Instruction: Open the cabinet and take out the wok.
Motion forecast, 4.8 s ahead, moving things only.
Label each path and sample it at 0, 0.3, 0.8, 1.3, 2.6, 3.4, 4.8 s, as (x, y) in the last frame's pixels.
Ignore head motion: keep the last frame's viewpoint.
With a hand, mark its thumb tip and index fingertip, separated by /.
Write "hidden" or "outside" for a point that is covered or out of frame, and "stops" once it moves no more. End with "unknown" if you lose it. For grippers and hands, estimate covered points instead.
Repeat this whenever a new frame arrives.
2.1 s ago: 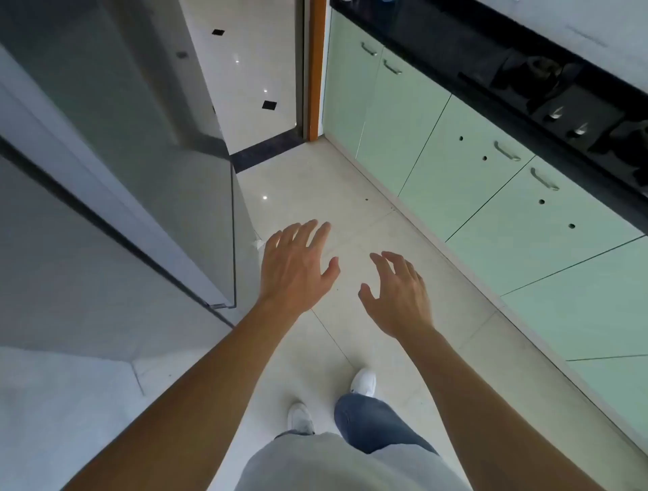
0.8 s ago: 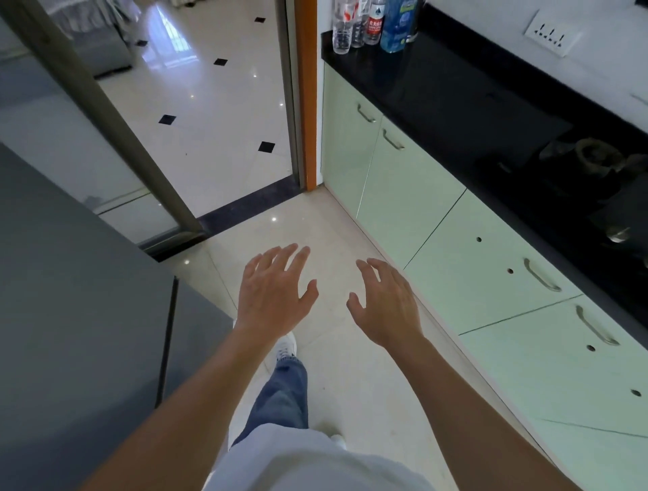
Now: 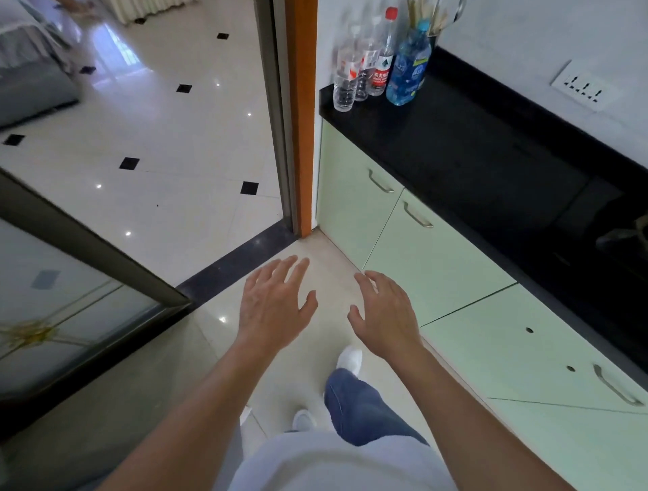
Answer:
light green cabinet door: (354, 194) (354, 194) (354, 194) (354, 194) (353, 194) (322, 181) (301, 178)
light green cabinet door: (433, 258) (433, 258) (433, 258) (433, 258) (439, 265) (430, 295) (443, 340)
left hand: (314, 292)/(303, 260) (329, 225)/(320, 201) (383, 157)/(378, 141) (387, 165)/(390, 156) (365, 204)/(372, 193) (314, 217)/(318, 203) (287, 210)/(294, 194)
right hand: (353, 311)/(360, 281) (360, 247)/(366, 226) (404, 175)/(412, 161) (417, 185)/(430, 173) (386, 222)/(399, 218) (377, 284)/(380, 287) (379, 303)/(403, 305)

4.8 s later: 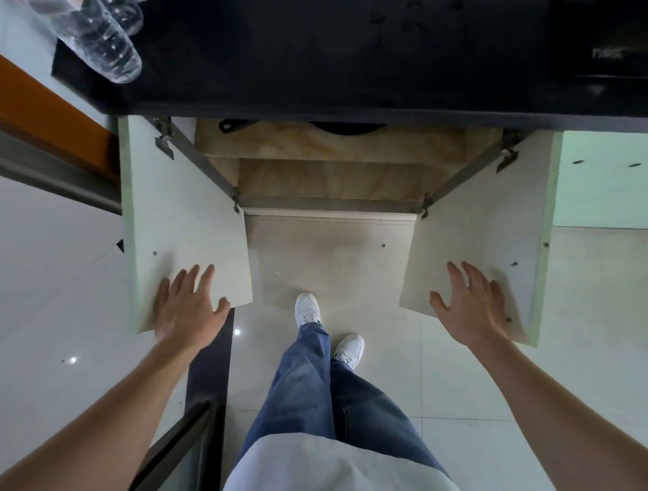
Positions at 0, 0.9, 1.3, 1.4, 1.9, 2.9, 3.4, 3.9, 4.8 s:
light green cabinet door: (486, 238) (466, 248) stops
black wok with handle: (347, 128) (347, 128) (347, 128) (345, 128) (329, 127) (333, 142) (332, 147) (334, 161) (394, 228)
left hand: (223, 296)/(205, 264) (261, 198)/(250, 173) (245, 163)/(235, 121) (247, 161)/(234, 116) (285, 162)/(265, 145) (312, 201)/(314, 207) (309, 194)/(315, 213) (314, 233)/(318, 255) (339, 393)/(334, 424)
right hand: (434, 293)/(454, 265) (361, 256)/(373, 231) (317, 223)/(328, 204) (317, 221)/(328, 202) (321, 221)/(330, 199) (300, 175)/(302, 183) (295, 182)/(302, 190) (299, 219)/(306, 227) (310, 345)/(320, 358)

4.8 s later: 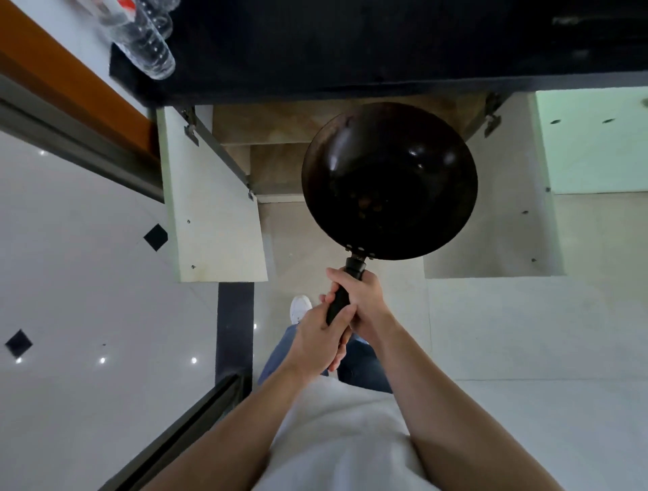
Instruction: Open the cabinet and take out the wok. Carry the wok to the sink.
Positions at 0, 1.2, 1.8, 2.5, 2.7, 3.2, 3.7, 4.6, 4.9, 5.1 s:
black wok with handle: (390, 181) outside outside outside outside outside outside outside outside outside
left hand: (351, 306)/(349, 330) (501, 315)/(464, 337) outside outside outside outside outside outside outside outside
right hand: (326, 276)/(335, 284) (492, 244)/(501, 260) outside outside outside outside outside outside outside outside

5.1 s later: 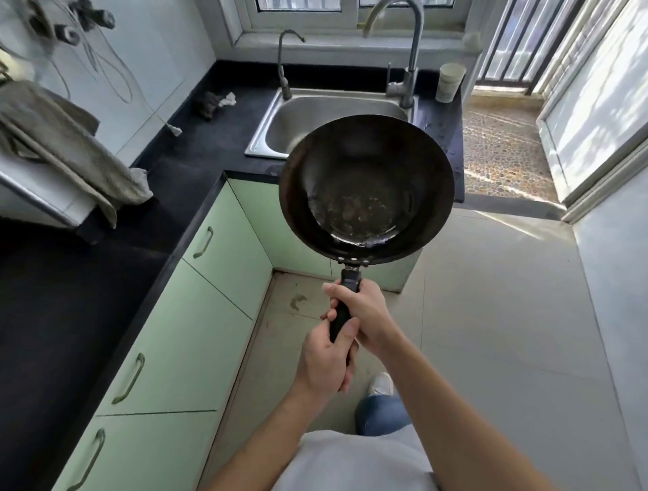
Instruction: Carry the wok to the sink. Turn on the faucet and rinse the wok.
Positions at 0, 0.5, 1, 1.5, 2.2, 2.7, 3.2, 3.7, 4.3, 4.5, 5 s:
black wok with handle: (367, 189) (359, 129) (331, 93) (327, 89) (330, 102) (326, 106) stops
left hand: (352, 321)/(350, 347) (356, 232)/(355, 249) (323, 171)/(320, 184) (310, 150)/(307, 163) (316, 155)/(315, 168) (313, 158)/(312, 172) (314, 157)/(313, 173) (315, 157)/(313, 172) stops
right hand: (323, 290)/(333, 291) (328, 210)/(338, 213) (306, 157)/(312, 159) (299, 144)/(304, 145) (306, 149)/(307, 155) (303, 149)/(313, 158) (375, 88)/(385, 82) (380, 84)/(383, 76) (378, 85)/(381, 77) (377, 85)/(384, 77) (340, 152)/(341, 149)

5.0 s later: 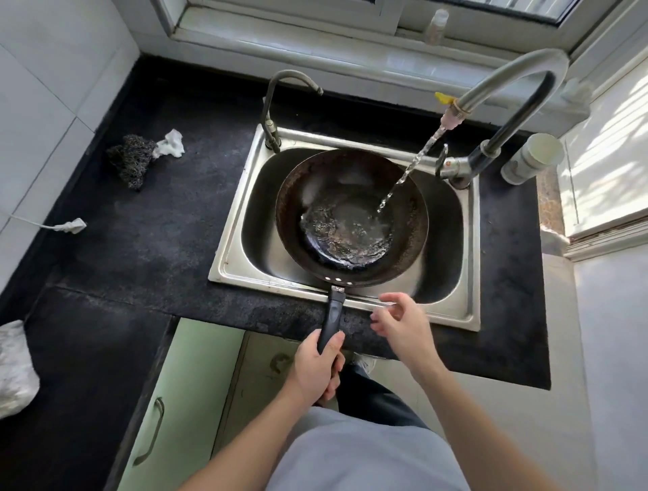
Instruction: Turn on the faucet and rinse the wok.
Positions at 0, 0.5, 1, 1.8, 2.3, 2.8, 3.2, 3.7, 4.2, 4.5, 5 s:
black wok with handle: (351, 218) (354, 221) (347, 213) (354, 214) (330, 218) (356, 200) (348, 206) (343, 199) (358, 218) (344, 210) (354, 217)
left hand: (341, 335)/(338, 355) (331, 334)/(335, 355) (340, 334)/(342, 345) (338, 337)/(337, 363) (331, 350)/(328, 371) (333, 323)/(335, 350) (336, 339)/(338, 364) (331, 329)/(333, 350) (339, 342)/(339, 368) (325, 335)/(327, 359) (331, 337)/(331, 360)
right hand: (378, 312)/(378, 303) (314, 311)/(317, 322) (318, 311)/(318, 316) (314, 303)/(322, 307) (299, 320)/(313, 324) (312, 296)/(321, 302) (314, 308)/(321, 311) (306, 302)/(315, 304) (317, 313)/(326, 321) (301, 310)/(312, 317) (307, 312)/(319, 320)

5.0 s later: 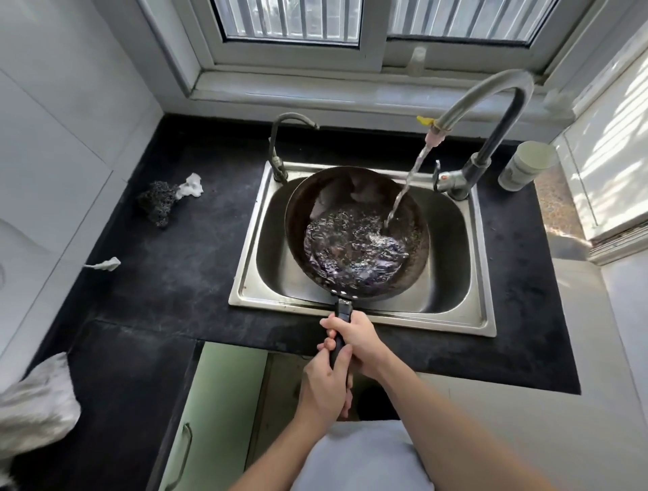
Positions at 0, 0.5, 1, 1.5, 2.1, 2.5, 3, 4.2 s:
black wok with handle: (356, 233) (343, 227) (349, 228) (373, 238) (350, 232) (362, 245) (336, 246) (337, 231)
left hand: (345, 348)/(347, 371) (338, 345)/(340, 371) (340, 342)/(342, 371) (361, 346)/(366, 381) (339, 346)/(345, 371) (348, 352)/(352, 383) (335, 357)/(342, 390) (329, 349)/(341, 379)
right hand: (321, 326)/(332, 332) (313, 324)/(324, 333) (317, 320)/(328, 332) (343, 326)/(349, 335) (318, 326)/(328, 328) (327, 332)/(337, 343) (312, 338)/(321, 347) (307, 329)/(318, 336)

